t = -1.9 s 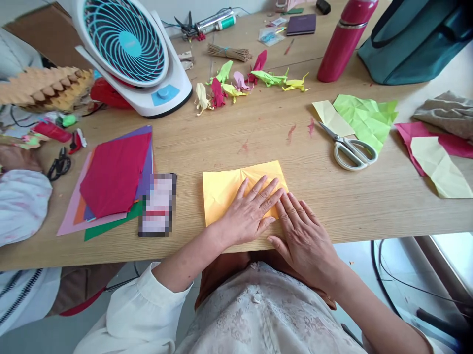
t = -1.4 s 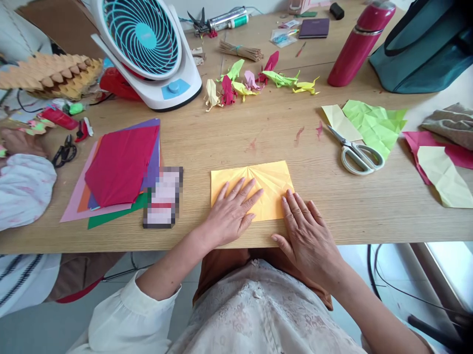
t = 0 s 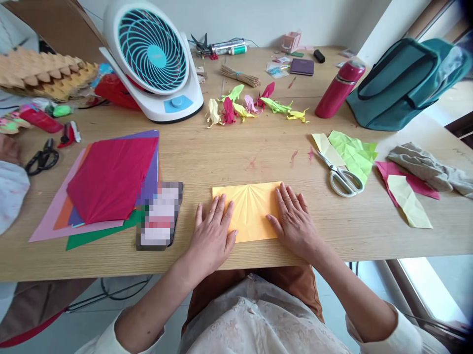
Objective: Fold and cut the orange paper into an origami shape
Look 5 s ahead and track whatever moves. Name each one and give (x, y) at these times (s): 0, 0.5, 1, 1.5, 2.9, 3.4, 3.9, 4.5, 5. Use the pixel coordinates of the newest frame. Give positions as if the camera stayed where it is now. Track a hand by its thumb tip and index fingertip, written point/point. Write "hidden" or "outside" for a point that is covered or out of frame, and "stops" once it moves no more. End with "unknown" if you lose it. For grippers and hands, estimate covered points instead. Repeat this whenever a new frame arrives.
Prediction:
left hand: (233, 228)/(232, 204) (264, 217)/(261, 193) (245, 214)/(242, 190) (246, 212)/(245, 191) (241, 210)/(239, 190) (237, 212)/(231, 189) (244, 210)/(241, 187) (255, 232)/(243, 197) (224, 230)/(222, 204)
right hand: (269, 214)/(278, 191) (245, 210)/(245, 187) (258, 206)/(262, 179) (255, 203)/(261, 179) (243, 209)/(245, 184) (263, 202)/(269, 178) (262, 208)/(266, 180) (276, 212)/(281, 190) (270, 241)/(266, 209)

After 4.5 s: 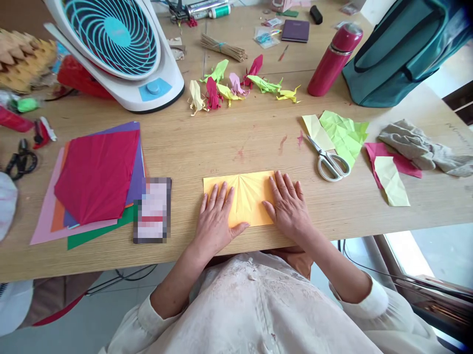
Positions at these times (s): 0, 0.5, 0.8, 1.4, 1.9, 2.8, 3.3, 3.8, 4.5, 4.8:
orange paper sheet: (243, 200) (240, 201) (239, 200) (245, 205) (256, 196) (239, 199) (239, 196) (238, 198) (240, 202) (241, 203)
white-handled scissors: (327, 159) (327, 159) (327, 159) (327, 159) (327, 159) (327, 159) (322, 157) (360, 204) (298, 283) (294, 282)
left hand: (245, 221)/(232, 188) (215, 221)/(212, 197) (203, 221)/(201, 195) (208, 212)/(189, 182) (225, 193)/(220, 197) (227, 189)/(221, 169) (254, 194)/(248, 173) (258, 197)/(250, 175) (264, 199)/(252, 178) (265, 198)/(253, 178)
right hand: (264, 201)/(270, 179) (258, 228)/(254, 200) (254, 224)/(247, 209) (290, 214)/(273, 206) (288, 214)/(274, 213) (320, 182)/(312, 173) (324, 165)/(325, 165) (359, 213)/(346, 203) (306, 287)/(284, 296) (302, 287)/(280, 296)

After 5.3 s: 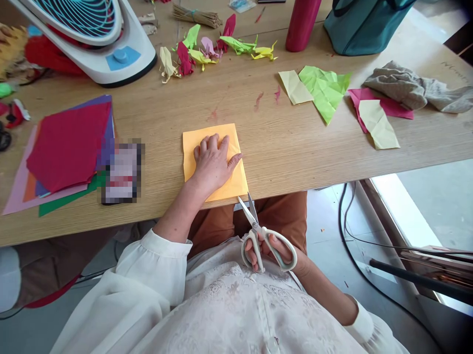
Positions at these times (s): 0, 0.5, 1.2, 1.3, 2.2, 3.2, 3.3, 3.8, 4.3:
left hand: (239, 155)/(227, 138) (239, 155)/(227, 138) (239, 156)/(228, 138) (240, 156)/(228, 138) (244, 165)/(233, 143) stops
right hand: (271, 235)/(253, 256) (270, 236)/(249, 256) (266, 234)/(245, 255) (266, 232)/(245, 253) (272, 231)/(247, 247) (270, 238)/(249, 253) (269, 238)/(249, 252) (268, 233)/(247, 245) (269, 230)/(246, 243)

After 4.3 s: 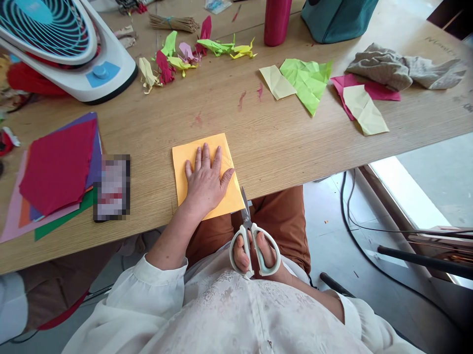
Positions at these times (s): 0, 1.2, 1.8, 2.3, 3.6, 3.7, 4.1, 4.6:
orange paper sheet: hidden (211, 189) hidden hidden (219, 209) (220, 211) (219, 208) hidden
white-handled scissors: (251, 231) (254, 238) (254, 235) (255, 233) (257, 233) (258, 235) (257, 231) (260, 235)
right hand: (261, 232)/(240, 247) (261, 235)/(241, 250) (263, 234)/(242, 250) (262, 234)/(242, 247) (264, 232)/(252, 269) stops

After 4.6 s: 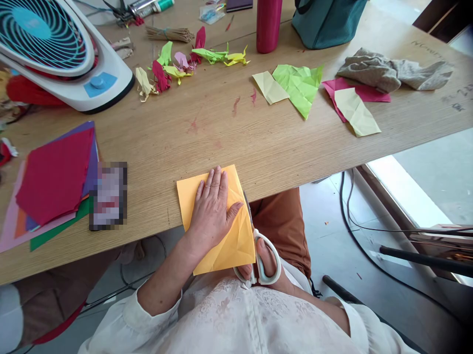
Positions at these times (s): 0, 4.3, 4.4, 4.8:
white-handled scissors: (256, 239) (259, 221) stops
right hand: (260, 236)/(247, 271) (259, 220)/(242, 220) stops

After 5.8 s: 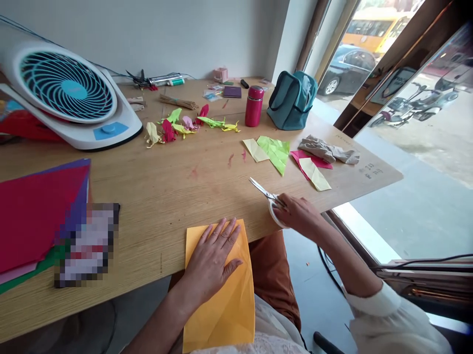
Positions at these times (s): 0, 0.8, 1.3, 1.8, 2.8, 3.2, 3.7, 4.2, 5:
orange paper sheet: (220, 285) (224, 278) (220, 269) (216, 216) (201, 188) (201, 191) (203, 195) (211, 181) (250, 149)
orange paper sheet: hidden hidden hidden hidden hidden hidden hidden (209, 215) (201, 192)
white-handled scissors: (272, 200) (273, 166) stops
left hand: (243, 262)/(242, 226) (245, 260)/(242, 227) (244, 256)/(241, 225) (190, 205)/(181, 183) (187, 173)/(188, 179) (186, 175)/(186, 181) (181, 173)/(187, 180) (192, 180)/(192, 183) (179, 177)/(174, 189)
right hand: (274, 209)/(280, 211) (257, 259)/(259, 269) (240, 269)/(237, 273) (231, 212)/(230, 218) (215, 170)/(213, 160) (216, 174)/(213, 161) (214, 170)/(215, 175) (222, 160)/(225, 168) (265, 140)/(266, 145)

